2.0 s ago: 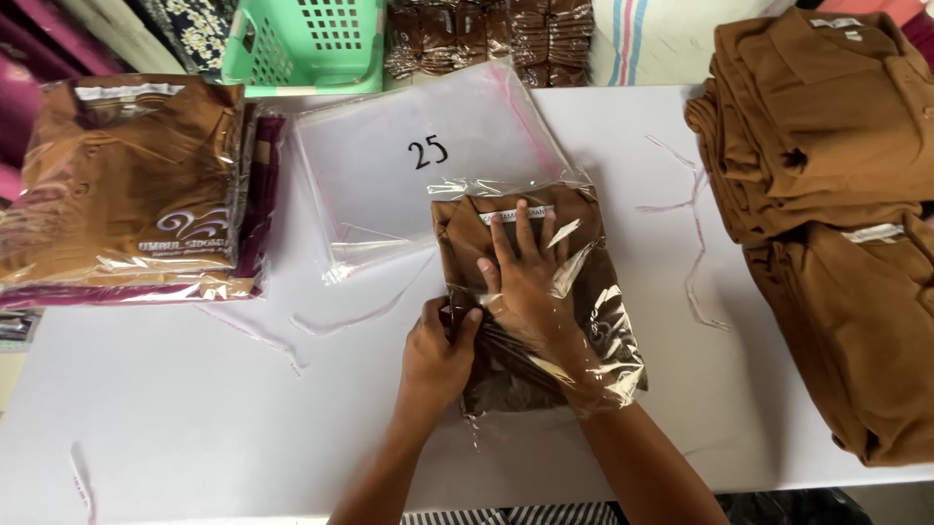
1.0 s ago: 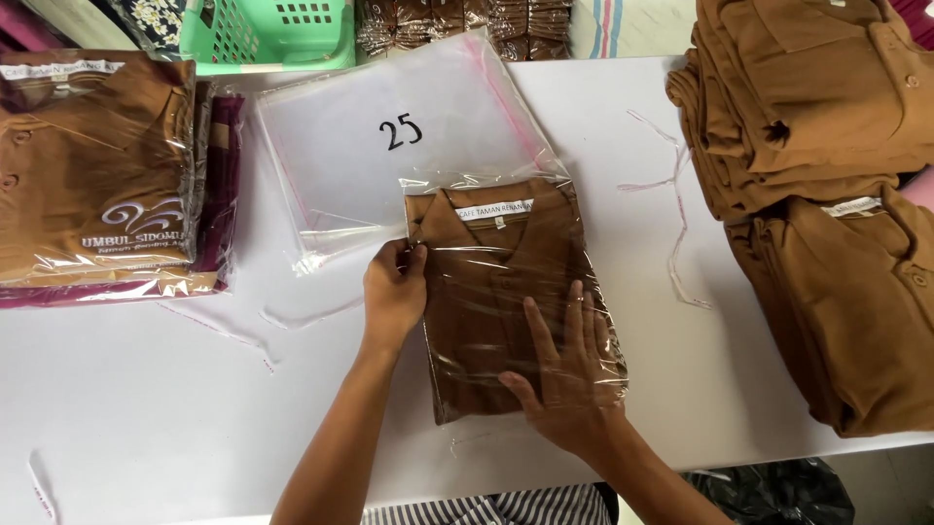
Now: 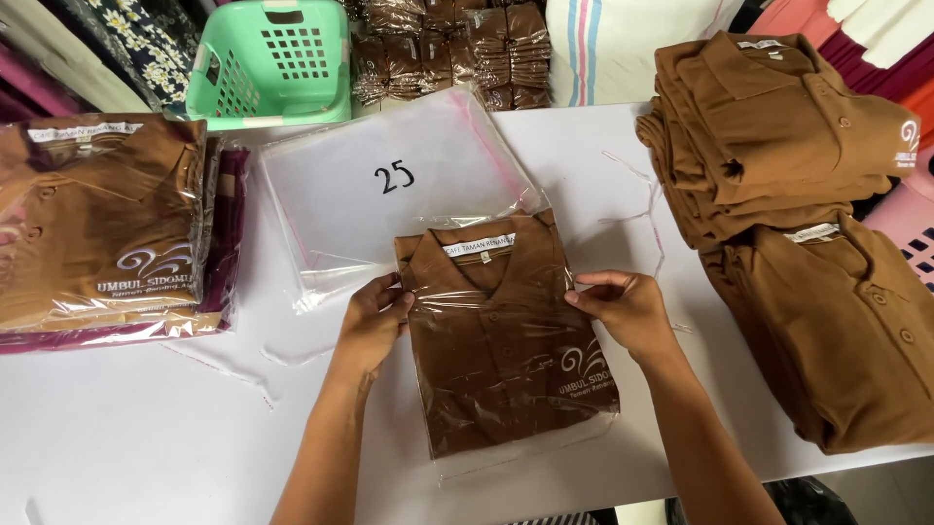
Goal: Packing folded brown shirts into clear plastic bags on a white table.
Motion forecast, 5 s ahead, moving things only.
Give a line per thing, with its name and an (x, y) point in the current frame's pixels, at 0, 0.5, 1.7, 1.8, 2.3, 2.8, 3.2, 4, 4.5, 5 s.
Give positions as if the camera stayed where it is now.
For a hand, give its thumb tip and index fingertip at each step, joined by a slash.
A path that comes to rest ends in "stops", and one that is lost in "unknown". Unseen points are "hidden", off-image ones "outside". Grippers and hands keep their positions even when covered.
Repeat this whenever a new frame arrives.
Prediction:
folded brown polo shirt in clear plastic bag: (506, 335) (505, 333) (494, 328) (499, 359) (485, 325) (488, 355) (487, 351) (484, 333) (467, 332) (469, 327)
left hand: (412, 298)/(401, 279) (409, 315)/(401, 325) (413, 324)/(400, 343) (416, 343)/(405, 360) (394, 343)/(388, 351) (401, 328)/(397, 338) (395, 346)/(385, 352) (385, 230)/(392, 232) (389, 290)/(373, 276) (383, 332)/(384, 331)
right hand: (569, 298)/(578, 281) (587, 323)/(585, 329) (576, 323)/(574, 314) (580, 338)/(578, 325) (582, 324)/(570, 330) (571, 315)/(562, 318) (572, 308)/(571, 286) (524, 256)/(540, 221) (461, 364)/(446, 320) (474, 427)/(469, 411)

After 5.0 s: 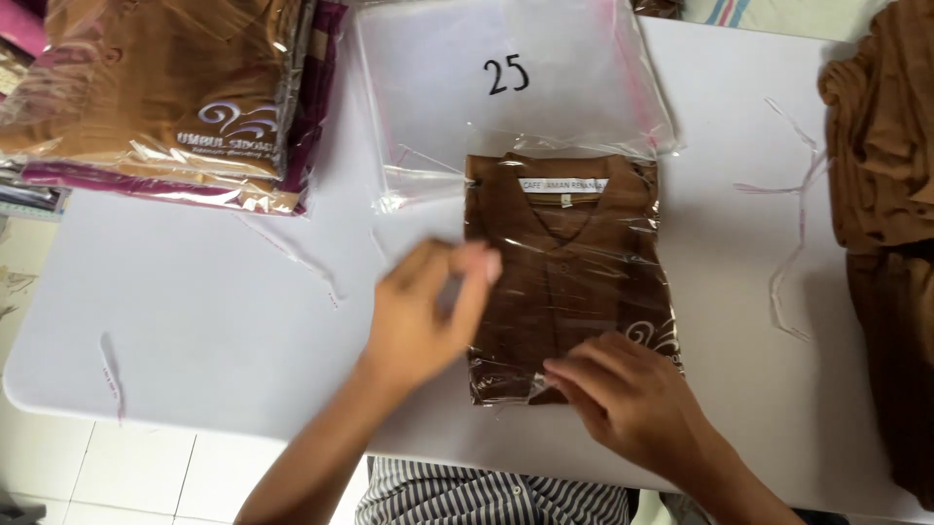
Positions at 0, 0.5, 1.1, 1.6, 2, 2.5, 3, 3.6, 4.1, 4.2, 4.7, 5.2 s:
folded brown polo shirt in clear plastic bag: (569, 280) (568, 280) (567, 281) (569, 279) (564, 274) (570, 272) (584, 269) (591, 256) (590, 257) (592, 258) (599, 263) (600, 280)
left hand: (483, 266)/(483, 265) (589, 459)/(597, 440) (549, 402)/(564, 345) (562, 383)/(596, 356) (556, 363)/(594, 330) (511, 351)/(557, 302) (530, 358)/(597, 318) (572, 342)/(632, 316) (622, 365)/(648, 327) (581, 427)/(621, 369) (527, 237)/(490, 211) (573, 206)/(517, 205)
right hand: (550, 387)/(549, 370) (623, 395)/(618, 378) (595, 433)/(611, 363) (619, 398)/(661, 326) (612, 415)/(641, 338) (613, 417)/(639, 342) (609, 419)/(630, 348) (611, 413)/(644, 344) (627, 444)/(642, 347) (673, 442)/(685, 336) (655, 354)/(695, 287) (661, 266)/(697, 255)

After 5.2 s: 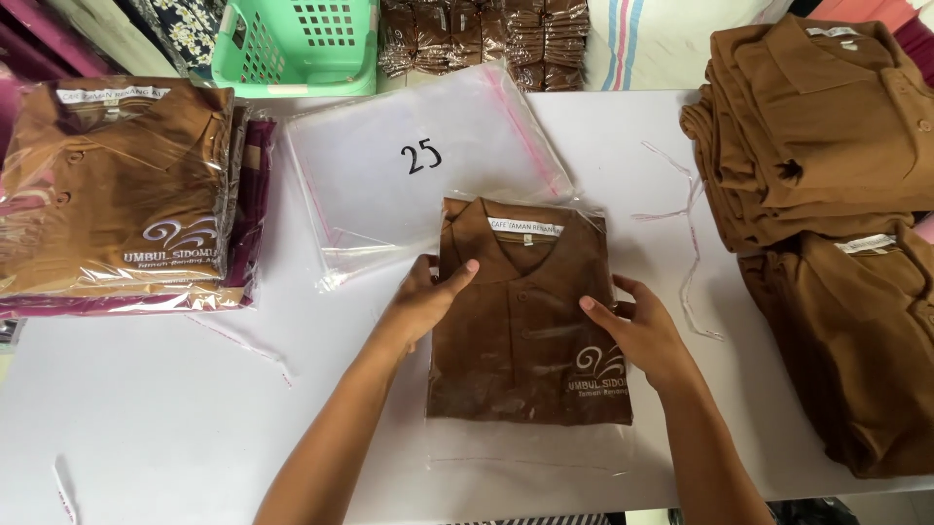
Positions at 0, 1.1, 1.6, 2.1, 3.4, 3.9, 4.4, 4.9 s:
folded brown polo shirt in clear plastic bag: (525, 316) (516, 323) (545, 317) (484, 326) (484, 324) (485, 321) (486, 321) (479, 313)
left hand: (478, 258)/(441, 263) (422, 204)/(439, 205) (485, 310)/(491, 235) (424, 281)/(413, 250) (410, 196)/(418, 201) (406, 200)/(407, 194) (404, 198)/(411, 196) (400, 194)/(410, 191)
right hand: (574, 295)/(612, 280) (586, 256)/(574, 230) (575, 272)/(598, 204) (578, 262)/(570, 267) (584, 206)/(577, 209) (583, 202)/(580, 207) (584, 202)/(578, 205) (565, 227)/(586, 199)

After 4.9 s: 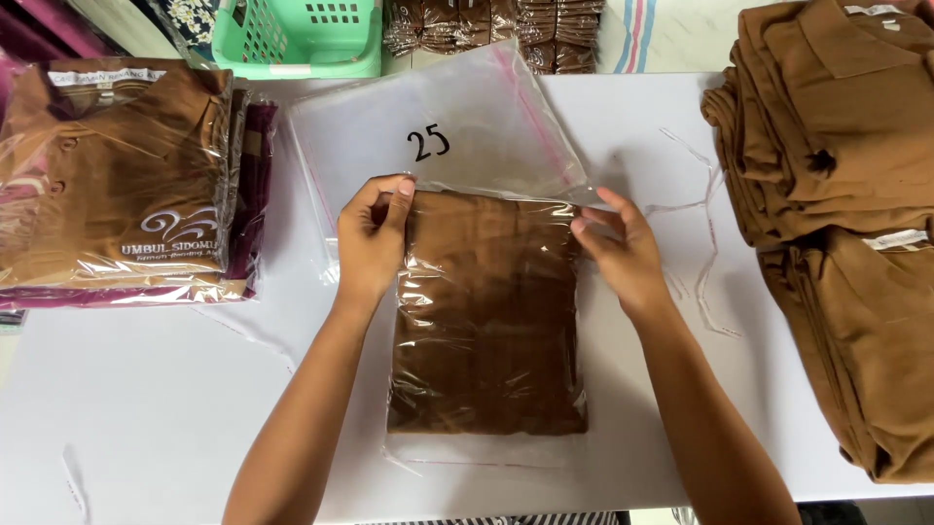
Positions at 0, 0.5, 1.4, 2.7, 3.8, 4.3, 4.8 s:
folded brown polo shirt in clear plastic bag: (487, 312) (520, 360) (544, 304) (498, 335) (502, 332) (522, 313) (520, 250)
left hand: (408, 188)/(418, 185) (564, 210)/(583, 188) (453, 334)/(443, 324) (476, 355)/(473, 302) (395, 411)/(426, 395) (378, 296)/(396, 287) (342, 190)/(371, 189)
right hand: (579, 223)/(601, 193) (520, 316)/(578, 204) (612, 259)/(611, 230) (522, 368)/(508, 318) (604, 426)/(570, 427) (665, 311)/(647, 296) (703, 171)/(692, 150)

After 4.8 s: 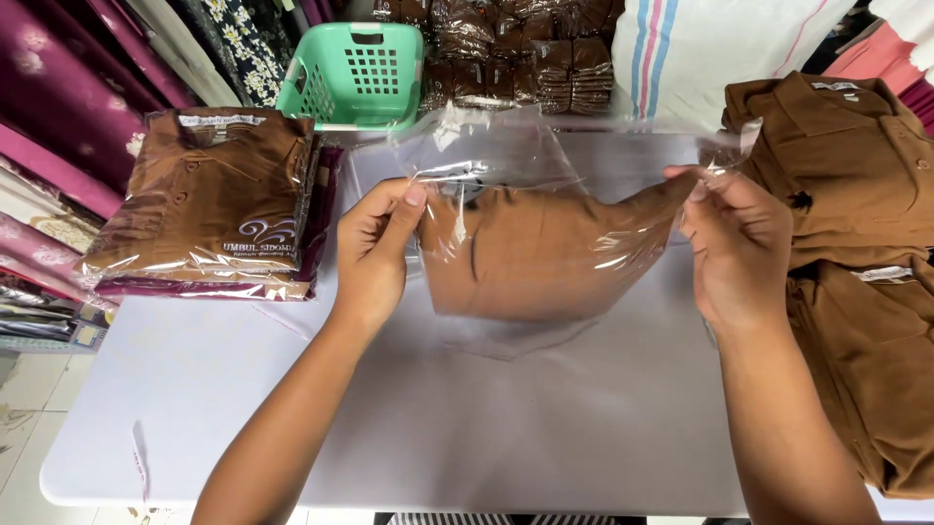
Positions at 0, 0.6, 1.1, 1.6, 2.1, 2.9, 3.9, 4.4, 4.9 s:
folded brown polo shirt in clear plastic bag: (547, 248) (576, 312) (535, 323) (529, 331) (526, 339) (522, 348) (524, 343) stops
left hand: (416, 194)/(434, 197) (508, 309)/(474, 245) (474, 244)/(461, 217) (515, 287)/(498, 237) (514, 305)/(500, 256) (569, 218)/(573, 211) (589, 220)/(589, 219) (591, 218)/(582, 217) (580, 215)/(577, 211)
right hand: (690, 190)/(682, 176) (697, 219)/(699, 210) (606, 222)/(614, 219) (581, 243)/(597, 219) (529, 287)/(532, 249) (585, 232)/(599, 219) (591, 227)/(589, 219) stops

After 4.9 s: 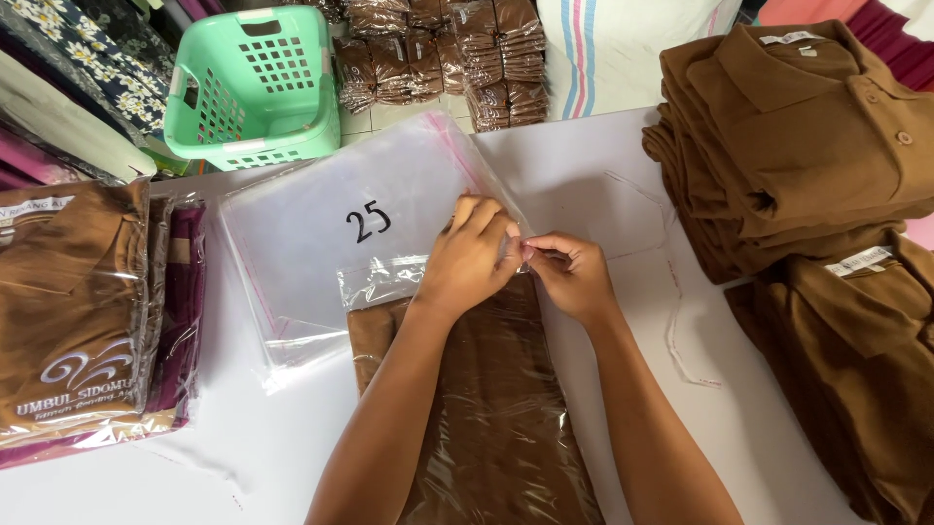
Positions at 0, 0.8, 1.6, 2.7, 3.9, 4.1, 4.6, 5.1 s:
thin peel-off adhesive liner strip: hidden hidden (497, 244) (386, 252) (231, 276) hidden hidden hidden
left hand: (509, 243)/(505, 239) (512, 238)/(505, 236) (480, 246)/(481, 252) (374, 221)/(377, 227) (252, 248)/(249, 245) (250, 298)/(237, 292) (304, 295)/(305, 291) (361, 280)/(359, 272)

